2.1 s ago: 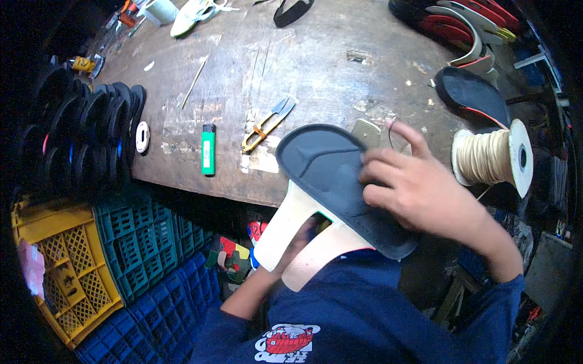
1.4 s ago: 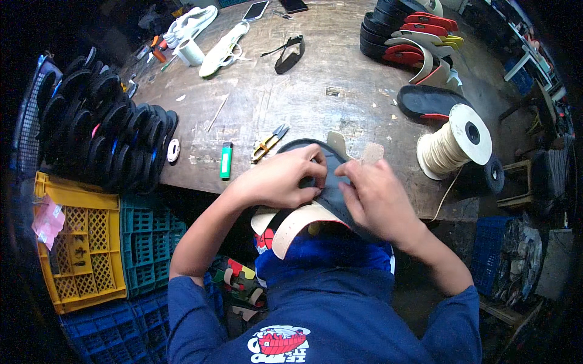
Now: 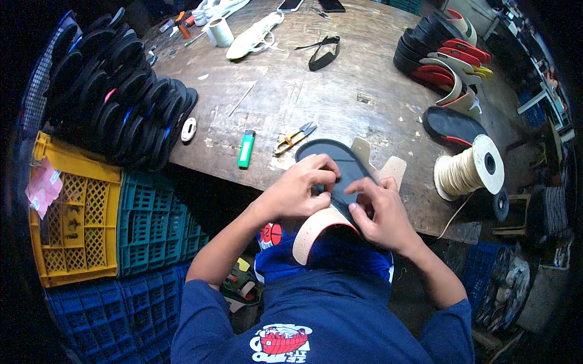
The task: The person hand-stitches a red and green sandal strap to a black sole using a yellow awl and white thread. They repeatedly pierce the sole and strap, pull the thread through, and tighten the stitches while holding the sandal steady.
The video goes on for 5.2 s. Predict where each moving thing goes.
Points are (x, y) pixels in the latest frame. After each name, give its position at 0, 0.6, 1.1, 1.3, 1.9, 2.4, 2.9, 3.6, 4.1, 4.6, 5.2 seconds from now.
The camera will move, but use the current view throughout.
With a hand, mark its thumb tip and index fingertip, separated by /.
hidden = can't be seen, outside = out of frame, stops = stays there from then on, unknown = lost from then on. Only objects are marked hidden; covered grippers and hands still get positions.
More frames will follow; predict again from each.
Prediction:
black-soled sandal with red and green straps: (339, 193) (341, 193) (338, 192) (338, 193) (336, 198) (337, 197) (335, 203) (369, 173) (388, 171) (389, 170) (395, 201)
yellow-handled awl: hidden hidden hidden hidden hidden hidden (298, 259) (340, 192) (360, 178) (359, 180) (357, 247)
white stitching thread: hidden hidden hidden hidden hidden hidden hidden hidden (380, 196) (382, 194) (385, 231)
left hand: (325, 198)/(323, 192) (293, 238)/(289, 230) (334, 246)/(338, 236) (327, 245)/(332, 237) (327, 257)/(333, 258) (311, 259)/(323, 279) (300, 270)/(293, 275) (372, 210)/(353, 191) (386, 178)/(372, 180) (377, 178)/(368, 177) (377, 244)/(376, 240)
right hand: (354, 208)/(347, 194) (356, 216)/(340, 201) (364, 222)/(342, 206) (365, 219)/(347, 203) (359, 202)/(356, 190) (356, 199)/(355, 189) (348, 213)/(349, 198) (380, 177)/(376, 165) (394, 173)/(385, 165) (407, 170)/(390, 174) (393, 216)/(397, 216)

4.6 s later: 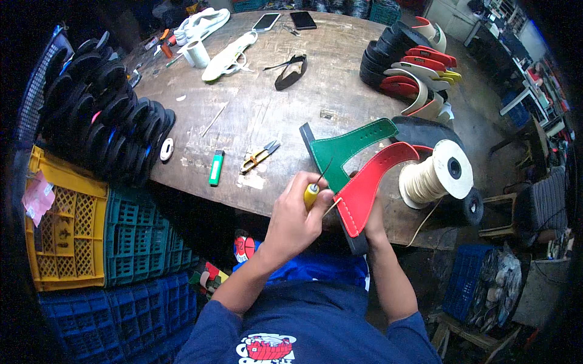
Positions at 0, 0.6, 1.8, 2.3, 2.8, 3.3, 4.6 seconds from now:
black-soled sandal with red and green straps: (346, 182) (351, 210) (349, 214) (347, 203) (349, 199) (350, 198) (356, 195)
yellow-handled awl: (312, 193) (310, 253) (314, 230) (304, 238) (279, 208) (201, 191) (324, 202)
white stitching thread: (334, 205) (336, 238) hidden (325, 232) (320, 202) (282, 209) hidden
left hand: (328, 190)/(320, 190) (329, 250)/(328, 246) (337, 227)/(326, 225) (304, 228)/(313, 240) (298, 199)/(290, 174) (218, 175)/(206, 148) (350, 201)/(340, 201)
right hand: (364, 181)/(348, 185) (349, 224)/(355, 224) (350, 226)/(347, 227) (374, 201)/(351, 198) (356, 207)/(354, 198) (363, 202)/(355, 203) (351, 195)/(353, 181)

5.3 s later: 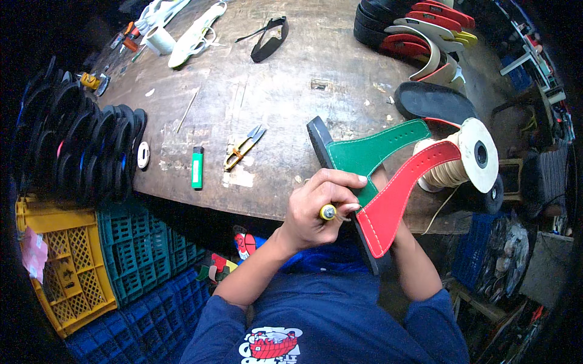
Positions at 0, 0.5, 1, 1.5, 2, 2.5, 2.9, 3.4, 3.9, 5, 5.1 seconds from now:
black-soled sandal with red and green straps: (364, 189) (359, 191) (301, 210) (305, 207) (348, 188) (348, 191) (343, 194) (329, 200) (316, 215) (313, 221) (313, 221)
yellow-handled awl: (328, 212) (325, 229) (281, 247) (257, 243) hidden hidden hidden hidden hidden hidden hidden
white stitching thread: hidden (306, 181) (307, 194) (309, 207) (311, 221) (309, 215) (305, 214) (302, 214) hidden hidden hidden
left hand: (360, 204)/(350, 202) (349, 214)/(348, 213) (292, 232)/(289, 228) (268, 247)/(263, 232) (310, 253)/(320, 231) (310, 237)/(334, 208) (306, 242)/(331, 212) (299, 245)/(315, 221) (305, 247)/(312, 235) (313, 204)/(330, 186) (313, 204)/(330, 185)
right hand: (341, 184)/(346, 180) (330, 186)/(340, 177) (307, 167)/(310, 162) (294, 234)/(289, 189) (360, 184)/(343, 156) (367, 179)/(343, 159) (363, 186)/(338, 163) (343, 209)/(334, 179) (337, 262)/(311, 200) (351, 261)/(301, 220) (352, 261)/(301, 221)

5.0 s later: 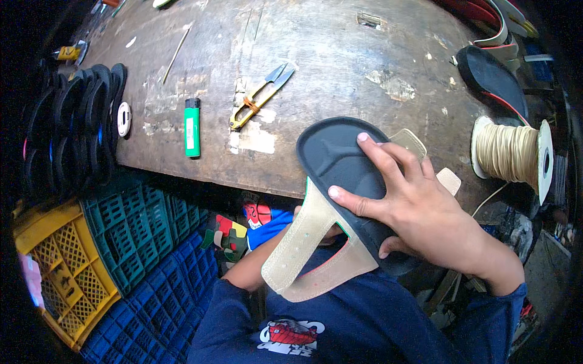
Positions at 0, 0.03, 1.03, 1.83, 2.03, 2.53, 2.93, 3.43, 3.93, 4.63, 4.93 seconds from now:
black-soled sandal with red and green straps: (351, 198) (351, 199) (363, 200) (354, 184) (359, 180) (358, 184) (357, 184) (412, 150) (408, 154) (410, 151) (407, 160)
yellow-handled awl: hidden hidden hidden hidden hidden (341, 233) (324, 256) (365, 257) (373, 185) (389, 179) (356, 205)
white stitching thread: hidden hidden hidden hidden hidden hidden hidden (391, 203) (403, 202) (415, 200) (391, 195)
left hand: (350, 175)/(365, 149) (351, 175)/(365, 147) (361, 178)/(366, 158) (303, 236)/(304, 215) (346, 216)/(343, 195) (357, 220)/(356, 220) (328, 259)/(326, 266) (377, 273)/(360, 253) (405, 189)/(389, 182) (409, 179)/(397, 176) (382, 206)/(375, 196)
right hand: (390, 249)/(338, 199) (390, 250)/(338, 200) (384, 168)/(384, 143) (377, 206)/(355, 194) (385, 199)/(363, 192) (380, 192)/(365, 177) (375, 189)/(366, 173) (410, 173)/(411, 143) (403, 177)/(404, 138) (425, 159)/(412, 155) (427, 170)/(423, 148)

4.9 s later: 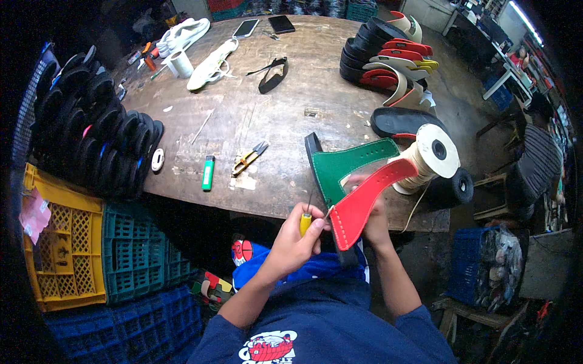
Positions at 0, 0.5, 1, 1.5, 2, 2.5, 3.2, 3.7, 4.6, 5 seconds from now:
black-soled sandal with red and green straps: (341, 193) (342, 194) (345, 192) (346, 193) (347, 193) (353, 190) (348, 192) (342, 205) (339, 205) (353, 204)
yellow-handled awl: (306, 221) (310, 222) (317, 221) (318, 219) (320, 221) (321, 218) (306, 241) (316, 237) (277, 229) (317, 223)
white stitching thread: (329, 212) (327, 212) (332, 210) (333, 211) (337, 211) (340, 211) (332, 224) (324, 227) (305, 235) (311, 192)
left hand: (323, 219)/(319, 216) (327, 221)/(320, 217) (331, 220)/(325, 217) (334, 220)/(327, 218) (337, 220)/(330, 219) (341, 220)/(332, 216) (324, 242)/(324, 239) (333, 232)/(329, 225) (280, 224)/(287, 213) (336, 221)/(324, 199)
right hand: (355, 196)/(353, 184) (439, 243)/(431, 212) (468, 239)/(433, 195) (479, 241)/(439, 186) (446, 240)/(412, 268) (346, 212)/(350, 192) (364, 187)/(354, 176) (345, 220)/(349, 216) (351, 205)/(345, 209) (376, 209)/(363, 202)

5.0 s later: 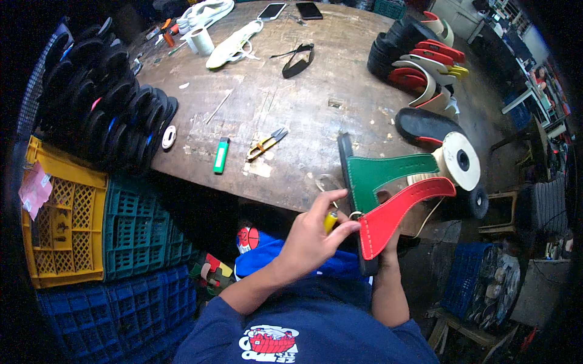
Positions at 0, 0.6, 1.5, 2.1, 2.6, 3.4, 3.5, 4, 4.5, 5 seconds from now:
black-soled sandal with red and green straps: (367, 202) (406, 182) (370, 198) (370, 195) (371, 198) (342, 204) (325, 207) (332, 202) (333, 200) (375, 195)
yellow-handled awl: (331, 219) (358, 228) (335, 203) (335, 187) (336, 195) (288, 223) (282, 227) (276, 242) (265, 252) hidden
white stitching thread: (328, 187) (330, 198) hidden hidden hidden hidden (304, 211) (354, 150) (359, 179) (364, 211)
left hand: (350, 220)/(341, 195) (367, 235)/(362, 226) (355, 200)/(354, 194) (358, 182)/(353, 183) (361, 189)/(353, 189) (330, 205)/(327, 203) (305, 221)/(303, 217) (289, 232)/(284, 223) (276, 242)/(265, 228) (331, 235)/(352, 209)
right hand: (390, 211)/(377, 201) (404, 207)/(392, 205) (376, 199)/(373, 185) (355, 187)/(357, 185) (346, 174)/(351, 172) (339, 169)/(342, 169) (333, 170)/(336, 166) (346, 162)/(364, 151) (317, 185)/(309, 163) (369, 163)/(341, 155)

